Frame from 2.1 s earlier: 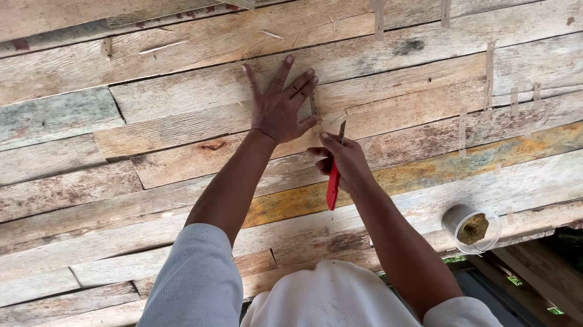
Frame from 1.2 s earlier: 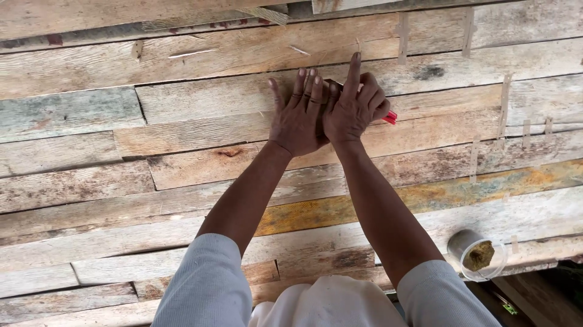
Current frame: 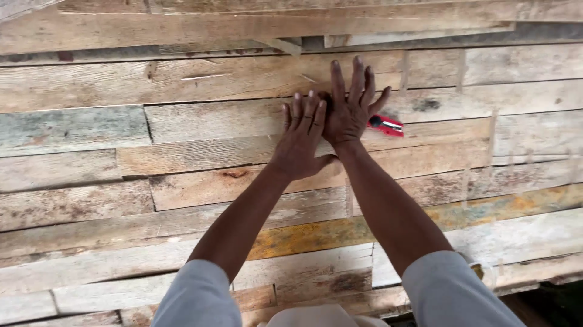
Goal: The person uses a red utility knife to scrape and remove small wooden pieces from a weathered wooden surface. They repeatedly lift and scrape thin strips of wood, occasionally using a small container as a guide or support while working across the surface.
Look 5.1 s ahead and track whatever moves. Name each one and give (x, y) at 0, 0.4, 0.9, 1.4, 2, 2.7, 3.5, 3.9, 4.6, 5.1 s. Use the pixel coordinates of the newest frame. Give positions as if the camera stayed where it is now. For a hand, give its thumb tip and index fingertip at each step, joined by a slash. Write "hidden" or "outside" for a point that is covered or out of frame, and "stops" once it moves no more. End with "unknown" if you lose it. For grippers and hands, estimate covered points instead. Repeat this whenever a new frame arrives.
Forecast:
red utility knife: (383, 124) (383, 124) (383, 124) (383, 124) (383, 124) (383, 124) (384, 137) (362, 165) (345, 169) (369, 171)
left hand: (340, 161)/(322, 102) (321, 157)/(317, 116) (321, 154)/(317, 114) (316, 146)/(315, 120) (317, 162)/(315, 116) (308, 160)/(314, 116) (346, 175)/(341, 127) (345, 172)/(338, 125) (324, 172)/(331, 123) (323, 171)/(341, 136)
right hand: (319, 87)/(336, 63) (384, 94)/(400, 65) (300, 134)/(301, 78) (301, 134)/(297, 76) (299, 162)/(288, 114) (299, 180)/(288, 131) (382, 139)/(387, 130) (373, 167)/(363, 160) (337, 179)/(351, 168) (354, 173)/(357, 167)

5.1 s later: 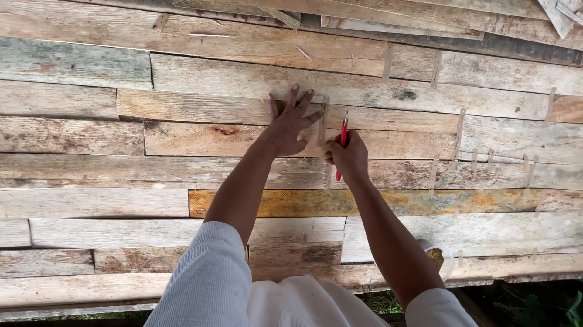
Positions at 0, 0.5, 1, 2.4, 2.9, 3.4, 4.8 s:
red utility knife: (343, 141) (341, 142) (345, 143) (354, 161) (343, 158) (309, 92) (301, 72)
left hand: (304, 143)/(323, 111) (305, 144)/(324, 130) (305, 144)/(325, 130) (309, 139)/(323, 112) (283, 126)/(273, 94) (279, 128)/(273, 93) (139, 101)/(119, 104)
right hand: (331, 145)/(334, 141) (324, 142)/(332, 143) (325, 142)/(335, 144) (334, 162)/(343, 162) (324, 158)/(330, 153) (293, 110)/(314, 99) (292, 103)/(308, 81)

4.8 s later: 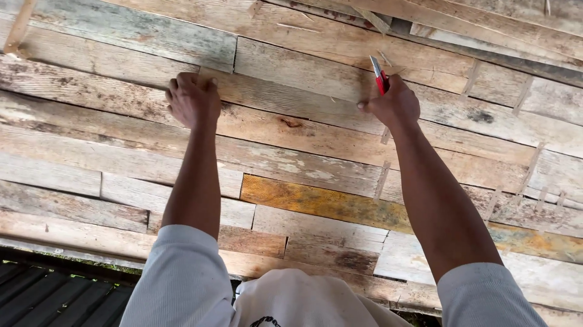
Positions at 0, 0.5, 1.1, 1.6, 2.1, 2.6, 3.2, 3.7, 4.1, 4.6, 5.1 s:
red utility knife: (381, 80) (382, 78) (384, 74) (418, 98) (368, 109) (368, 109) (366, 100) (360, 104) (355, 109) (355, 107) (358, 115)
small piece of brown tape: hidden hidden hidden hidden hidden (346, 106) (339, 100) (334, 97) (329, 106) hidden hidden
left hand: (214, 83)/(196, 83) (214, 89)/(197, 84) (351, 123)/(359, 92) (349, 119)/(357, 96) (348, 105)/(349, 107) (343, 100)/(344, 105) (332, 101)/(336, 96) (330, 98)/(338, 94) (326, 98)/(331, 77) (326, 101)/(339, 98) (332, 104)/(344, 97)
right hand: (362, 109)/(383, 89) (369, 107)/(384, 89) (375, 103)/(386, 85) (398, 101)/(405, 86) (351, 119)/(353, 100) (345, 114)/(356, 102) (348, 100)/(358, 92) (339, 104)/(351, 101) (335, 101)/(348, 104) (337, 102)/(350, 104) (339, 118)/(349, 115)

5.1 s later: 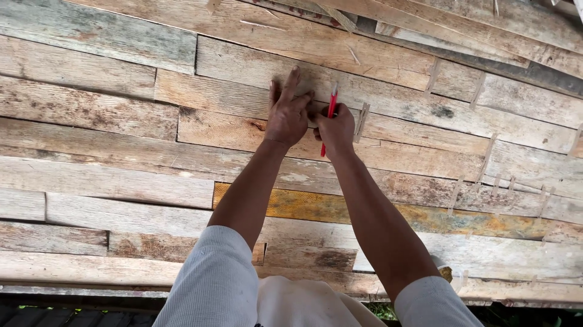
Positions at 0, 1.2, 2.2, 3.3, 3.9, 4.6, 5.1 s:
red utility knife: (331, 113) (330, 73) (330, 67) (325, 74) (329, 70) (325, 72) (339, 165)
left hand: (304, 102)/(315, 94) (304, 104)/(307, 69) (304, 111)/(308, 70) (302, 110)/(308, 73) (302, 110)/(309, 72) (299, 107)/(307, 71) (304, 179)/(311, 145)
right hand: (313, 116)/(322, 112) (313, 97)/(335, 81) (322, 97)/(336, 78) (314, 99)/(332, 82) (314, 93)/(334, 80) (315, 100)/(333, 83) (324, 176)/(339, 177)

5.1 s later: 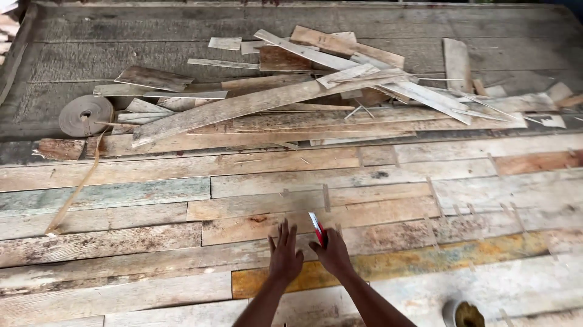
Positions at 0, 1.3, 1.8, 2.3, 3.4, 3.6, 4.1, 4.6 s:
red utility knife: (319, 232) outside outside outside outside outside outside outside
clear plastic cup with brown sponge: (465, 314) (465, 314) (469, 322) (442, 322) (395, 326) (376, 320) (342, 324) outside
left hand: (299, 253)/(295, 224) outside outside outside outside outside outside outside
right hand: (311, 243)/(323, 241) outside outside outside/(469, 324) outside/(420, 320) outside/(405, 318) outside/(369, 322) outside/(353, 320)

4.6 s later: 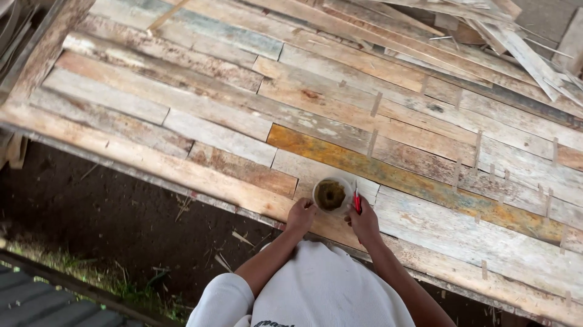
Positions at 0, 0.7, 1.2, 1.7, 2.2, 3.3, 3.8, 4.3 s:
red utility knife: (357, 202) (352, 209) (299, 210) (261, 161) (227, 131) (159, 50) (174, 62) (177, 112)
clear plastic cup with brown sponge: (332, 194) (332, 195) (317, 190) stops
long brown paper tape from a roll: (169, 13) (169, 13) (169, 13) (169, 13) (169, 13) outside outside (191, 24)
left hand: (315, 206)/(313, 206) (279, 213)/(277, 214) (205, 186)/(210, 186) (185, 154)/(191, 155) (167, 88)/(171, 90) (152, 44)/(155, 49) (142, 115)/(144, 119) (153, 87)/(152, 101)
right hand: (349, 204)/(357, 194) (345, 202)/(347, 204) (300, 201)/(304, 201) (273, 142)/(269, 146) (231, 109)/(229, 113) (157, 31)/(163, 38) (167, 57)/(167, 67) (171, 101)/(174, 106)

